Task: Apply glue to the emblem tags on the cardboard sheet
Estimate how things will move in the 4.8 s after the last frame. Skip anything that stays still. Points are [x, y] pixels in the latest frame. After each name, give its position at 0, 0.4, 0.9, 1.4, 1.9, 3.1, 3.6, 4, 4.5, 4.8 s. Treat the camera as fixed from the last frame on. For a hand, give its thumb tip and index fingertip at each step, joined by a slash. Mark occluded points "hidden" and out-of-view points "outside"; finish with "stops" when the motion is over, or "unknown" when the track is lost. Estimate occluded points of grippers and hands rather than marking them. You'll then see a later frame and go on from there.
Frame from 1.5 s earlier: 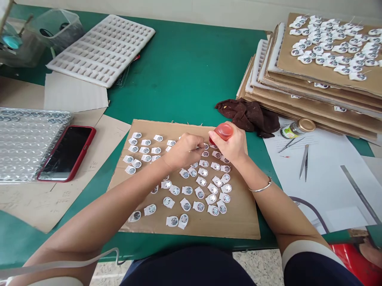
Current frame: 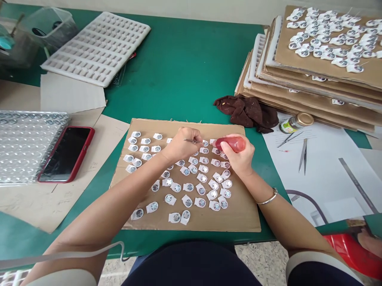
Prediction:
red squeeze glue bottle: [231, 144] [230, 145] [230, 145] [229, 145] [229, 145] [271, 129] [257, 132] [232, 116] [231, 118] [232, 105]
thin metal pick tool: [192, 141] [192, 141] [193, 142] [193, 141] [192, 140] [150, 139] [140, 153] [173, 114] [170, 118] [177, 131]
left hand: [200, 144]/[201, 147] [199, 144]/[201, 147] [200, 144]/[200, 147] [201, 144]/[201, 147] [200, 144]/[201, 147] [174, 141]/[171, 140] [164, 153]/[161, 152] [186, 122]/[185, 121] [185, 122]/[183, 122] [187, 132]/[187, 134]
right hand: [222, 143]/[227, 140] [221, 144]/[226, 140] [221, 144]/[226, 141] [221, 144]/[225, 141] [220, 144]/[224, 141] [282, 120]/[267, 125] [276, 113]/[254, 124] [243, 96]/[229, 111] [238, 103]/[230, 114] [244, 85]/[229, 101]

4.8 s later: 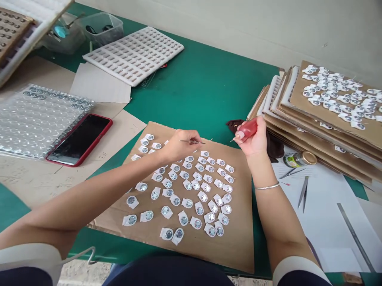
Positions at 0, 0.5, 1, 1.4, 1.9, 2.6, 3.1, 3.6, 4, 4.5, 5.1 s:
red squeeze glue bottle: [247, 130] [241, 128] [239, 130] [222, 141] [218, 142] [218, 142] [219, 142] [221, 140] [222, 139] [223, 139] [236, 156]
thin metal pick tool: [192, 141] [195, 153] [196, 158] [206, 163] [205, 163] [205, 164] [205, 163] [206, 163] [203, 155] [199, 144] [199, 142]
left hand: [201, 144]/[201, 145] [203, 155]/[203, 156] [202, 157]/[203, 162] [205, 166]/[205, 171] [205, 168]/[204, 173] [205, 167]/[205, 173] [204, 168]/[204, 173] [203, 167]/[204, 173] [202, 165]/[202, 169] [202, 151]/[204, 155] [202, 153]/[203, 154]
right hand: [262, 115]/[245, 126] [256, 113]/[241, 123] [251, 116]/[238, 125] [211, 137]/[216, 140] [207, 141]/[215, 142] [207, 141]/[215, 142] [208, 140]/[216, 141] [211, 138]/[218, 139] [211, 137]/[219, 138] [212, 139]/[220, 139] [228, 154]/[232, 152]

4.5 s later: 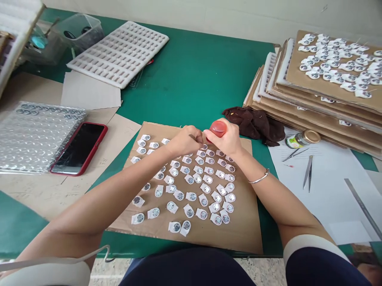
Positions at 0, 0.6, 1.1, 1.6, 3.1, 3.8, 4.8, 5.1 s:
red squeeze glue bottle: [217, 130] [233, 146] [230, 146] [228, 147] [226, 150] [224, 150] [239, 142] [228, 139]
thin metal pick tool: [195, 138] [194, 136] [192, 137] [192, 137] [192, 137] [192, 137] [190, 155] [196, 168]
left hand: [198, 145]/[201, 148] [199, 146]/[200, 147] [200, 146]/[200, 148] [200, 145]/[200, 148] [199, 146]/[201, 147] [199, 146]/[200, 148] [196, 156]/[197, 159] [196, 164]/[197, 171]
right hand: [206, 131]/[215, 130] [225, 144]/[229, 141] [222, 144]/[226, 142] [219, 147]/[224, 142] [217, 151]/[222, 145] [215, 150]/[220, 145] [237, 138]/[236, 135] [219, 136]/[223, 137]

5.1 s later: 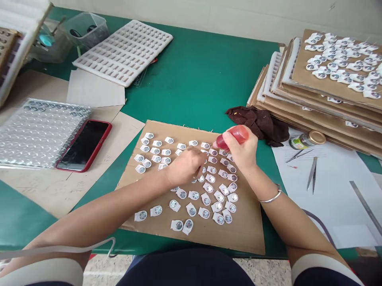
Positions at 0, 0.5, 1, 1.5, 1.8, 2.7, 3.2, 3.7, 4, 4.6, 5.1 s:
red squeeze glue bottle: [233, 137] [223, 144] [221, 144] [221, 144] [222, 144] [225, 143] [226, 145] [235, 155] [233, 155] stops
thin metal pick tool: [200, 166] [205, 163] [204, 163] [204, 163] [204, 163] [200, 166] [200, 154] [196, 149] stops
left hand: [200, 163]/[200, 169] [203, 167]/[203, 174] [204, 167]/[203, 173] [203, 167]/[203, 173] [203, 167]/[203, 173] [199, 163]/[201, 168] [199, 155]/[201, 159] stops
right hand: [224, 134]/[228, 136] [212, 143]/[219, 142] [210, 144]/[217, 143] [210, 144]/[218, 142] [211, 143]/[218, 142] [213, 143]/[223, 142] [212, 147]/[221, 145] [226, 154]/[232, 148] [224, 154]/[229, 150] [222, 156]/[228, 150] [221, 158]/[227, 152]

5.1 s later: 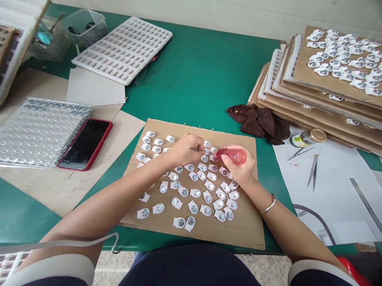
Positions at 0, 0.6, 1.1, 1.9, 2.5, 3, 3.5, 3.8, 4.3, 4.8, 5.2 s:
red squeeze glue bottle: [232, 156] [232, 153] [231, 153] [228, 154] [247, 147] [247, 149] [234, 147] [225, 147] [219, 150] stops
thin metal pick tool: [196, 149] [197, 149] [197, 148] [196, 147] [191, 148] [190, 159] [196, 169] [201, 167] stops
left hand: [199, 153]/[201, 156] [199, 153]/[200, 156] [199, 153]/[201, 156] [200, 152]/[202, 155] [199, 156]/[201, 157] [199, 161]/[201, 162] [199, 166]/[200, 173] [199, 173]/[201, 178] [203, 175]/[204, 181] stops
right hand: [222, 156]/[228, 150] [225, 152]/[228, 149] [223, 153]/[227, 148] [220, 154]/[225, 148] [253, 142]/[246, 139] [252, 144]/[248, 139] unknown

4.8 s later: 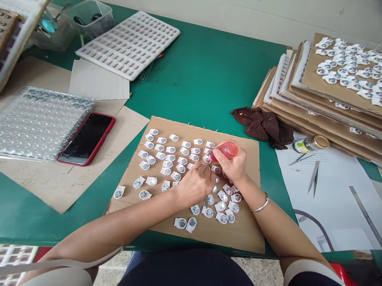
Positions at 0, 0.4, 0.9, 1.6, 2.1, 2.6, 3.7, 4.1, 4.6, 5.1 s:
red squeeze glue bottle: [225, 151] [225, 151] [225, 151] [228, 149] [229, 151] [228, 152] [237, 165] [236, 165] stops
thin metal pick tool: [207, 169] [206, 170] [207, 170] [205, 169] [205, 167] [204, 172] [200, 153] stops
left hand: [206, 175]/[207, 182] [208, 175]/[207, 181] [207, 175]/[207, 181] [205, 174]/[207, 180] [205, 176]/[206, 179] [204, 169]/[205, 174] [203, 160]/[204, 163] stops
right hand: [214, 151]/[217, 150] [214, 150]/[218, 150] [215, 149]/[218, 150] [218, 147]/[221, 149] [218, 150]/[223, 150] [215, 154]/[222, 153] [227, 164]/[232, 159] [227, 163]/[232, 158] [226, 166]/[231, 159] [225, 166]/[230, 160]

